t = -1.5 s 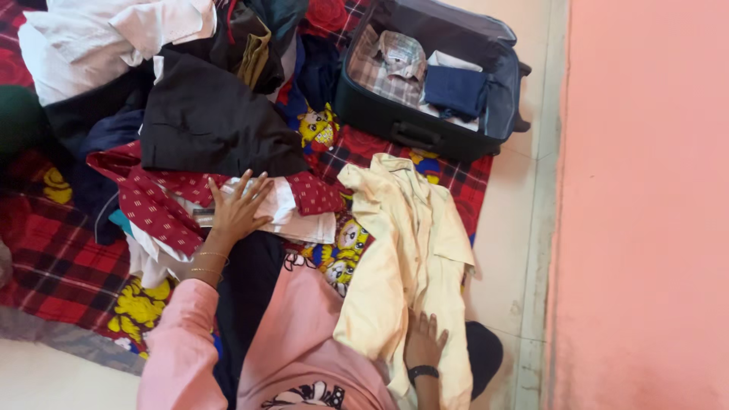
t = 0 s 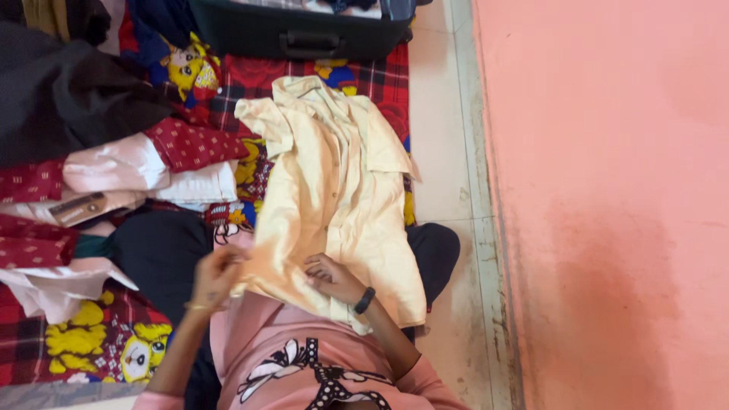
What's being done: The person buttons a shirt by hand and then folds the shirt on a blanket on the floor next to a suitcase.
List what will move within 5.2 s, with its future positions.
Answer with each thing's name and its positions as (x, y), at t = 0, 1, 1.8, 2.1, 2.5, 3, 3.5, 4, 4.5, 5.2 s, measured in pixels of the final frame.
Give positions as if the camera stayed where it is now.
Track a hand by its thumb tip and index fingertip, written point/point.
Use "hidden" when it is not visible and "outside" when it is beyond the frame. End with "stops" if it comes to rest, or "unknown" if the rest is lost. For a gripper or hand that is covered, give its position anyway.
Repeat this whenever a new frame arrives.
pale yellow short-sleeved shirt: (336, 199) (322, 214) (321, 213) (322, 213) (320, 209) stops
left hand: (236, 264)/(245, 257) (320, 256)/(314, 251) (317, 262)/(318, 259) (321, 258)/(321, 255) (324, 260)/(321, 256) (316, 265)/(311, 261) (313, 255)/(310, 255) (317, 245)/(314, 242) (319, 244)/(315, 242) (320, 247)/(314, 248)
right hand: (310, 281)/(307, 264) (323, 254)/(327, 252) (319, 269)/(325, 263) (324, 260)/(329, 258) (339, 249)/(337, 246) (345, 251)/(344, 245) (340, 250)/(345, 236) (325, 243)/(330, 230) (328, 246)/(332, 233) (321, 253)/(321, 245)

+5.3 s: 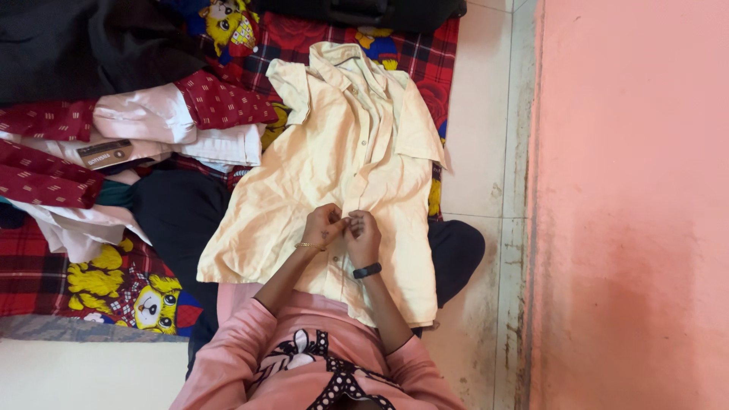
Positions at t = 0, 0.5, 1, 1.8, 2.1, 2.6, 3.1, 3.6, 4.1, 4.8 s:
left hand: (347, 219)/(339, 218) (345, 218)/(338, 219) (341, 216)/(337, 217) (345, 219)/(339, 219) (343, 218)/(340, 223) (342, 218)/(340, 224) (343, 226)/(337, 228) (347, 232)/(341, 232) (334, 206)/(337, 204) (339, 221)/(334, 219)
right hand: (346, 225)/(350, 216) (347, 223)/(349, 222) (343, 225)/(347, 223) (349, 222)/(353, 222) (346, 224)/(351, 222) (349, 216)/(350, 217) (350, 222)/(350, 221) (366, 185)/(370, 184) (344, 217)/(360, 209) (347, 214)/(350, 208)

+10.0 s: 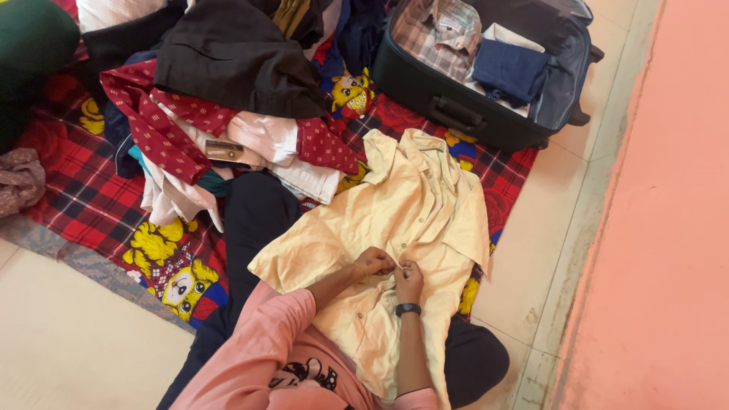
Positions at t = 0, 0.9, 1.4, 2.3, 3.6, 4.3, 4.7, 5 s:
pale yellow short-sleeved shirt: (399, 247) (396, 251) (395, 253) (391, 267) (384, 254) stops
left hand: (394, 263)/(396, 265) (400, 266)/(390, 275) (395, 266)/(392, 271) (303, 250)/(314, 235) (381, 264)/(385, 262) stops
right hand: (397, 265)/(399, 261) (386, 272)/(398, 259) (397, 269)/(400, 270) (452, 361)/(449, 355) (393, 267)/(409, 266) (391, 269)/(400, 268) stops

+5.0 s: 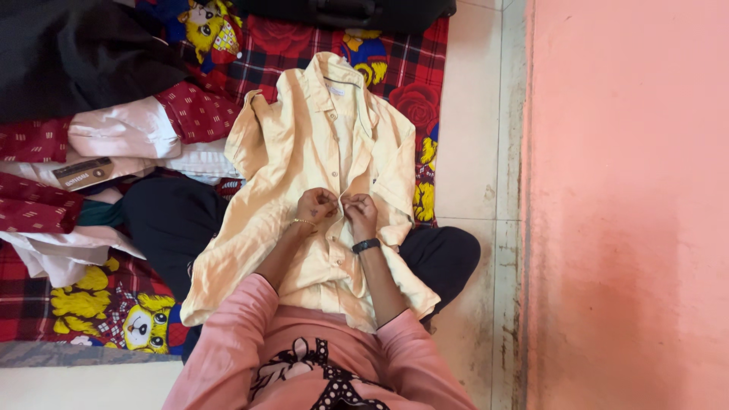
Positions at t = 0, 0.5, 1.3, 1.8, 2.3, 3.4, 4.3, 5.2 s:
pale yellow short-sleeved shirt: (331, 192) (333, 194) (333, 193) (334, 195) (331, 196) (329, 194) (330, 198) (340, 217)
left hand: (336, 203)/(335, 201) (334, 202)/(336, 196) (335, 199)/(328, 201) (340, 201)/(330, 210) (339, 199)/(334, 209) (342, 190)/(335, 202) (285, 185)/(272, 170) (250, 196)/(247, 189)
right hand: (346, 206)/(352, 198) (341, 203)/(343, 203) (336, 207)/(341, 206) (341, 208)/(346, 206) (337, 207)/(345, 206) (343, 196)/(345, 194) (379, 215)/(391, 196) (440, 231)/(438, 222)

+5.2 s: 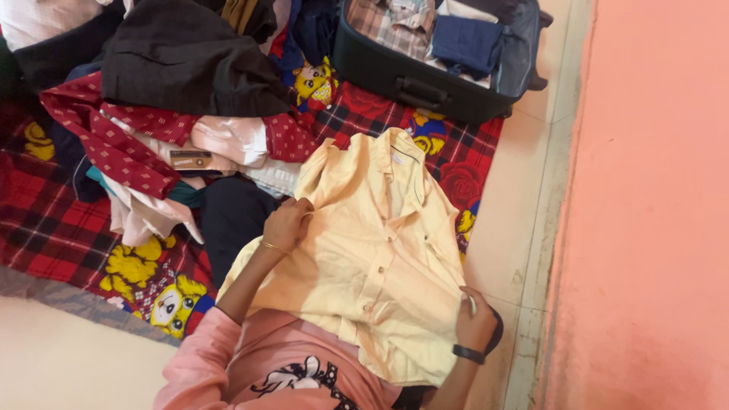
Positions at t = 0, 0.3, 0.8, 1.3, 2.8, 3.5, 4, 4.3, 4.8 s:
pale yellow short-sleeved shirt: (378, 256) (372, 267) (370, 254) (361, 253) (357, 256) stops
left hand: (308, 216)/(307, 210) (303, 253)/(297, 236) (396, 233)/(395, 224) (365, 232)/(370, 231) (368, 247)/(367, 245) (367, 246)/(367, 245) (366, 246)/(368, 244) (375, 246)/(367, 245) (367, 242)/(366, 240)
right hand: (466, 297)/(466, 287) (437, 323)/(437, 318) (373, 245)/(383, 241) (378, 246)/(390, 242) (375, 252)/(376, 251) (373, 249)/(373, 250) stops

